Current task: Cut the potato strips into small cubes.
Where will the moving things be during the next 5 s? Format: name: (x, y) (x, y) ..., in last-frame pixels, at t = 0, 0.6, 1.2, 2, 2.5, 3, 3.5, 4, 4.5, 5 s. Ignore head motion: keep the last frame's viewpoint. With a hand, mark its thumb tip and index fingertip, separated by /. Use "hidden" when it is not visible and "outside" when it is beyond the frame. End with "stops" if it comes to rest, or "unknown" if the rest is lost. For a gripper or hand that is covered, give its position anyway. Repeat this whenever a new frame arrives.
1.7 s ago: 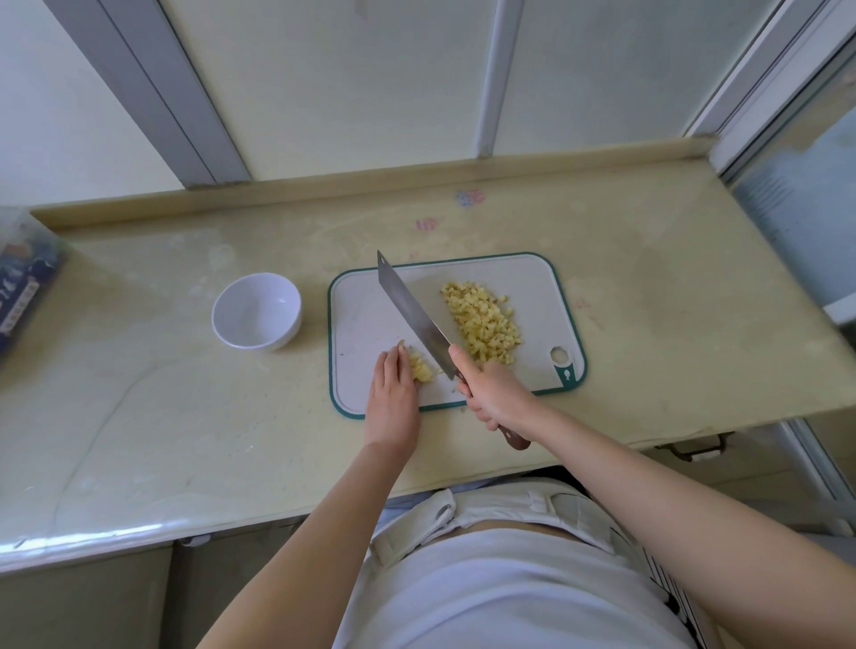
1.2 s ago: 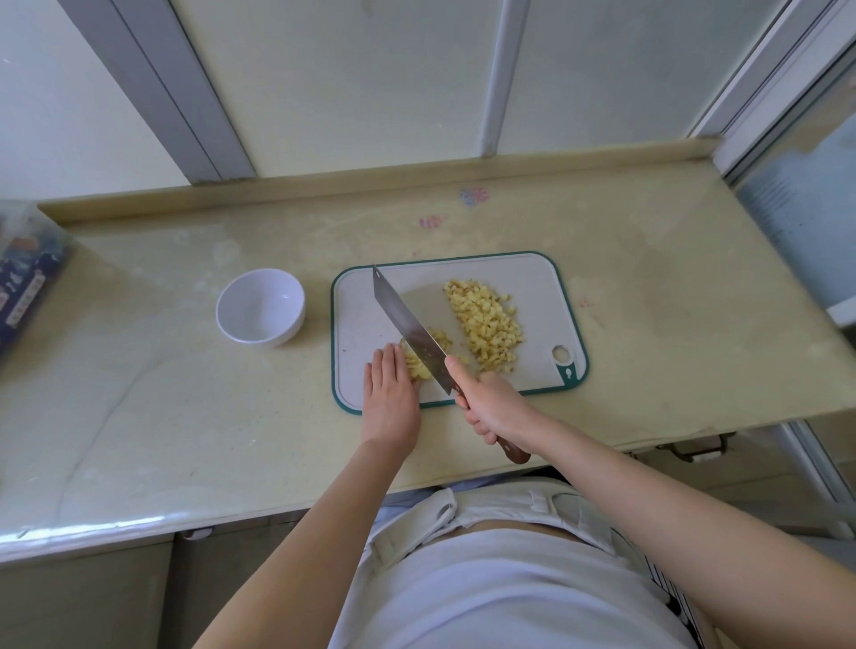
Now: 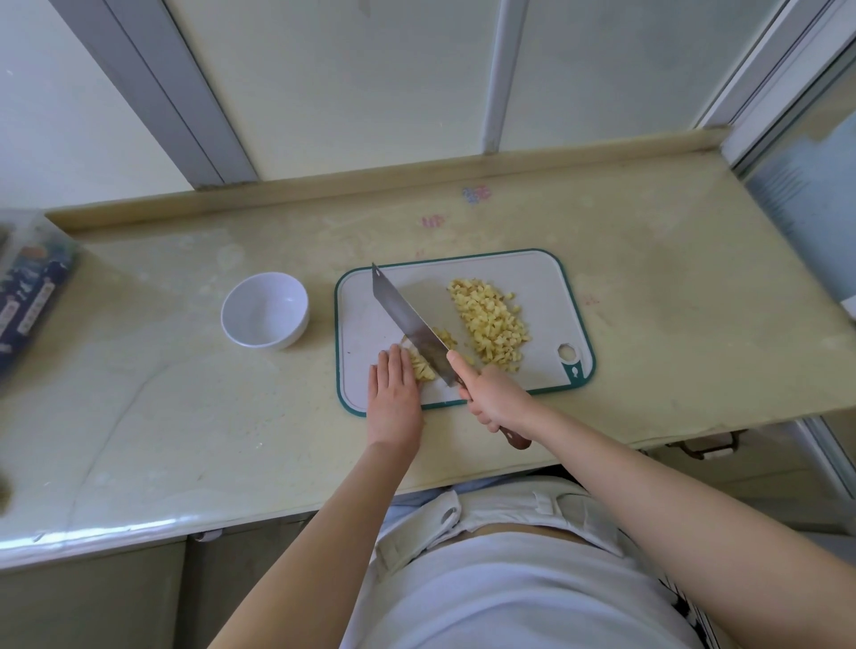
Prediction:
left hand: (405, 380)/(395, 341) (413, 375)/(394, 338) (409, 377)/(392, 342) (409, 377)/(392, 342) (409, 377)/(395, 342) (404, 385)/(401, 353) (421, 375)/(406, 347) (416, 382)/(405, 347) (404, 390)/(398, 352) (393, 386)/(399, 349)

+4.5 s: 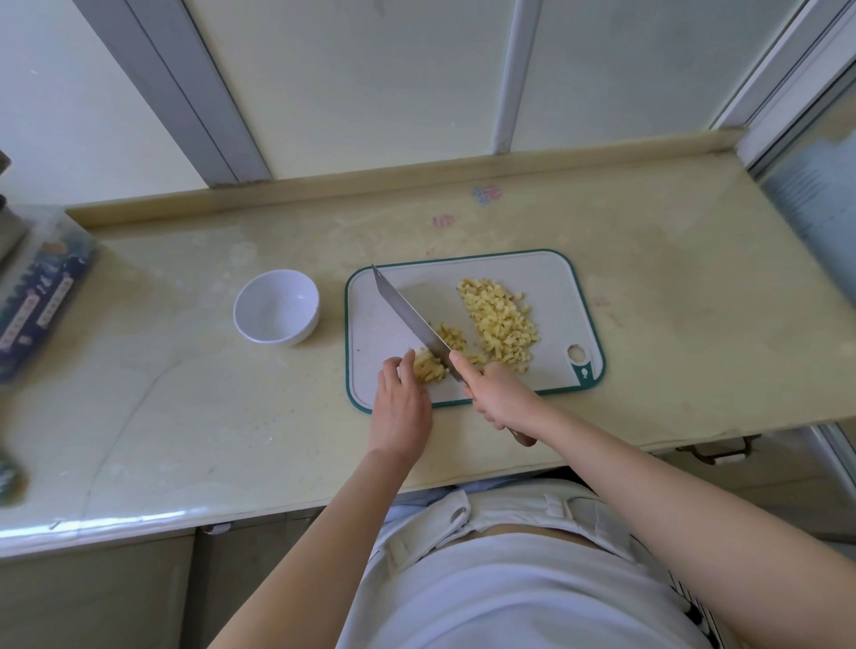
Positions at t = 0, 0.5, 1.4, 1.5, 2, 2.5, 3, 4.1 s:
cleaver with brown wooden handle: (433, 343) (430, 346) (425, 350) (424, 350) (427, 352) (428, 352) (431, 343) (416, 352)
left hand: (413, 388)/(407, 351) (402, 384)/(408, 348) (407, 380)/(409, 351) (408, 381)/(409, 350) (384, 373)/(393, 348) (399, 366)/(395, 348) (404, 373)/(402, 354) (407, 370)/(409, 367)
right hand: (450, 350)/(479, 390) (446, 352)/(473, 391) (441, 361)/(476, 404) (442, 364)/(478, 405) (443, 366)/(482, 404) (443, 364)/(477, 402) (447, 349)/(475, 391) (436, 364)/(471, 404)

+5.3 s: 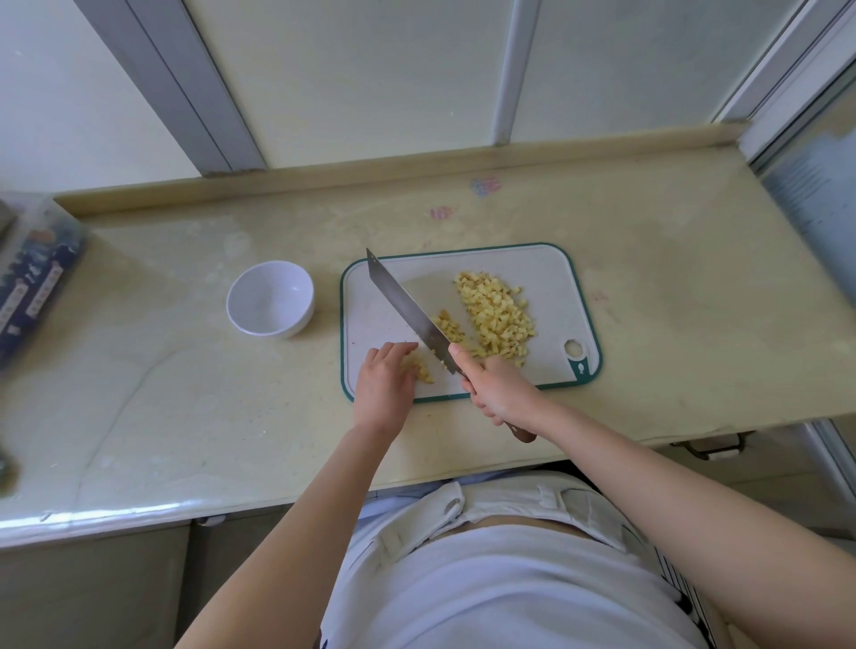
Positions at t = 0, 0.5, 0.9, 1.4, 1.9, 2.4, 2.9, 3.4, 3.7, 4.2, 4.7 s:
cleaver with brown wooden handle: (431, 335) (416, 347) (413, 346) (411, 347) (425, 339) (413, 344) (407, 350) (413, 347) (427, 336) (418, 341) (413, 347)
small batch of cut potato pieces: (425, 364) (429, 357) (433, 355) (437, 350) (446, 338) stops
left hand: (409, 366)/(412, 344) (407, 367)/(400, 359) (406, 365)/(402, 361) (406, 367)/(403, 362) (409, 369)/(403, 363) (401, 371)/(396, 365) (400, 371)/(400, 371) stops
right hand: (449, 344)/(475, 383) (435, 354)/(462, 392) (430, 352)/(455, 395) (429, 360)/(465, 399) (442, 345)/(467, 385) (430, 349)/(456, 390) (426, 356)/(453, 401) (433, 353)/(459, 395) (445, 341)/(469, 382) (438, 348)/(465, 388) (431, 355)/(457, 395)

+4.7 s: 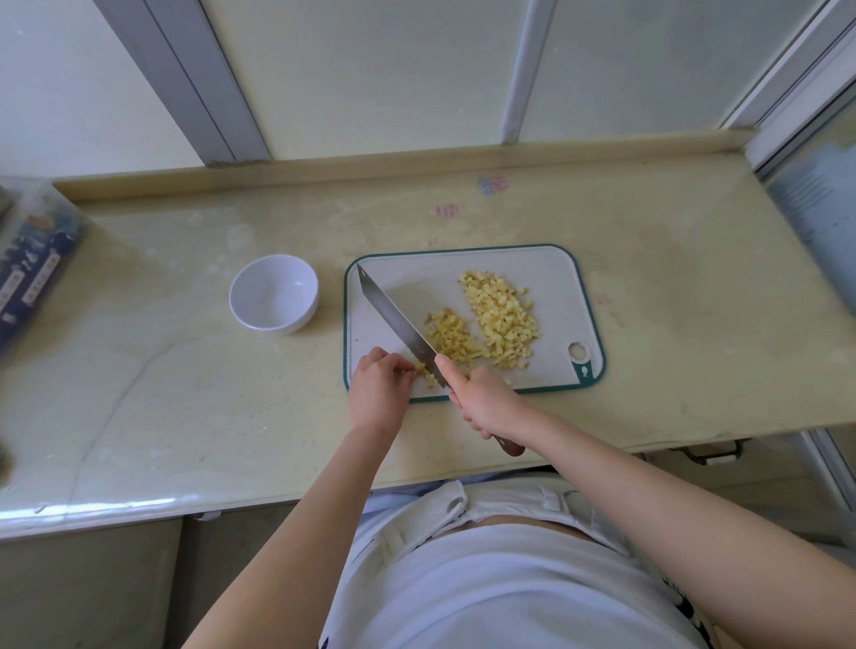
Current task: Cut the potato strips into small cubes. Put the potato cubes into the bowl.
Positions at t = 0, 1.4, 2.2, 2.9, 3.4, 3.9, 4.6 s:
cleaver with brown wooden handle: (419, 345) (417, 346) (421, 338) (399, 286) (430, 271) (424, 242) (407, 251)
small white bowl: (273, 293) (273, 293) (273, 293) (273, 288) (355, 288) stops
left hand: (409, 368)/(409, 369) (407, 373)/(408, 371) (400, 367)/(400, 364) (289, 313)/(295, 306) (357, 337)/(368, 325) (412, 312)/(408, 266) (396, 285)/(389, 247)
right hand: (436, 354)/(462, 396) (436, 354)/(460, 398) (441, 347)/(460, 392) (417, 313)/(424, 364) (446, 297)/(444, 349) (450, 262)/(431, 315) (434, 267)/(422, 311)

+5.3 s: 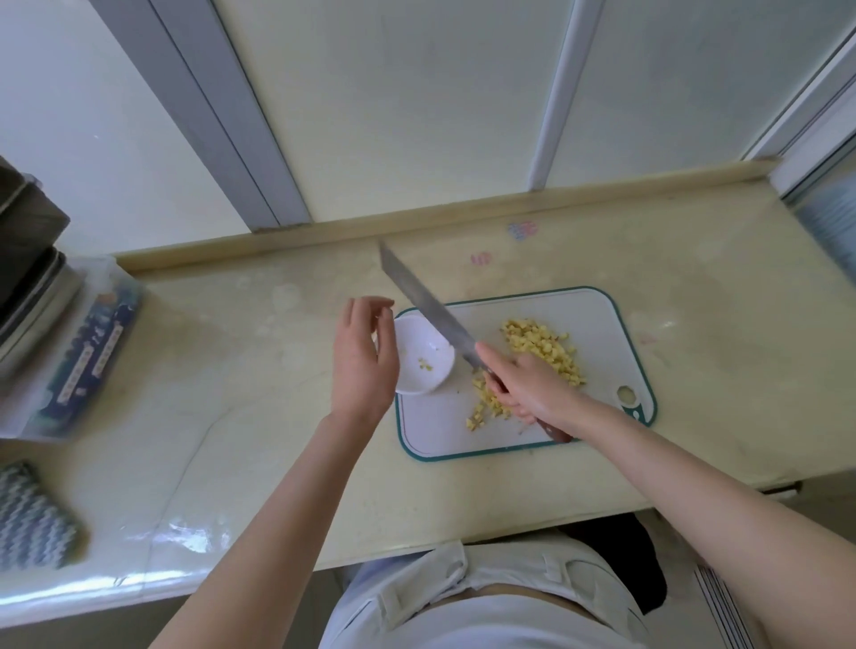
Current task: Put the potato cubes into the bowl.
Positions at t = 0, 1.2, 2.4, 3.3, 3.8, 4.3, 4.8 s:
cleaver with brown wooden handle: (456, 333) (430, 391) (454, 390) (570, 410) (558, 418) (523, 421) (528, 427)
small batch of cut potato pieces: (487, 397) (487, 397) (487, 397) (487, 397) (497, 388) (481, 375) (488, 373)
left hand: (379, 310)/(390, 302) (431, 374)/(445, 336) (414, 345)/(426, 321) (481, 397)/(481, 359) (479, 388)/(475, 358) (481, 381)/(469, 352) (511, 382)/(483, 351)
right hand: (472, 341)/(500, 388) (441, 416)/(486, 412) (460, 429)/(506, 422) (586, 446)/(587, 486) (574, 450)/(580, 491) (524, 451)/(530, 501) (529, 457)/(538, 501)

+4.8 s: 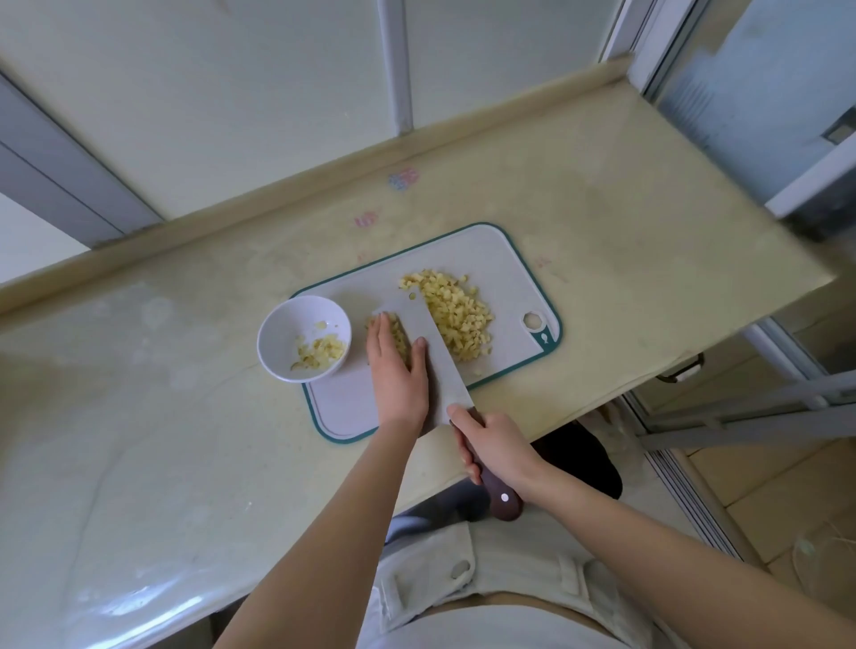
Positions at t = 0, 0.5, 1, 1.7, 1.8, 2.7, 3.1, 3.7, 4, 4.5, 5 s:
cleaver with brown wooden handle: (437, 379) (426, 356) (368, 353) (345, 350) (344, 350) (374, 343) (394, 341) (462, 318) (439, 310) (496, 291) (505, 326)
small batch of cut potato pieces: (395, 336) (384, 306) (336, 310) (316, 314) (315, 313) (308, 348) stops
left hand: (414, 338)/(381, 315) (388, 307)/(387, 295) (341, 301)/(340, 300) (315, 308)/(317, 308) (311, 309)/(313, 309) (346, 318)/(328, 278) (316, 331)/(316, 320) (397, 379)/(394, 353) (384, 352)/(388, 331) (389, 355)/(361, 328) (409, 329)/(390, 303)
right hand: (446, 408)/(460, 448) (430, 382)/(445, 417) (381, 375)/(397, 407) (364, 371)/(378, 400) (364, 371)/(378, 401) (399, 361)/(418, 395) (422, 357)/(441, 395) (480, 342)/(490, 381) (456, 334)/(467, 372) (513, 317)/(522, 356) (515, 351)/(519, 393)

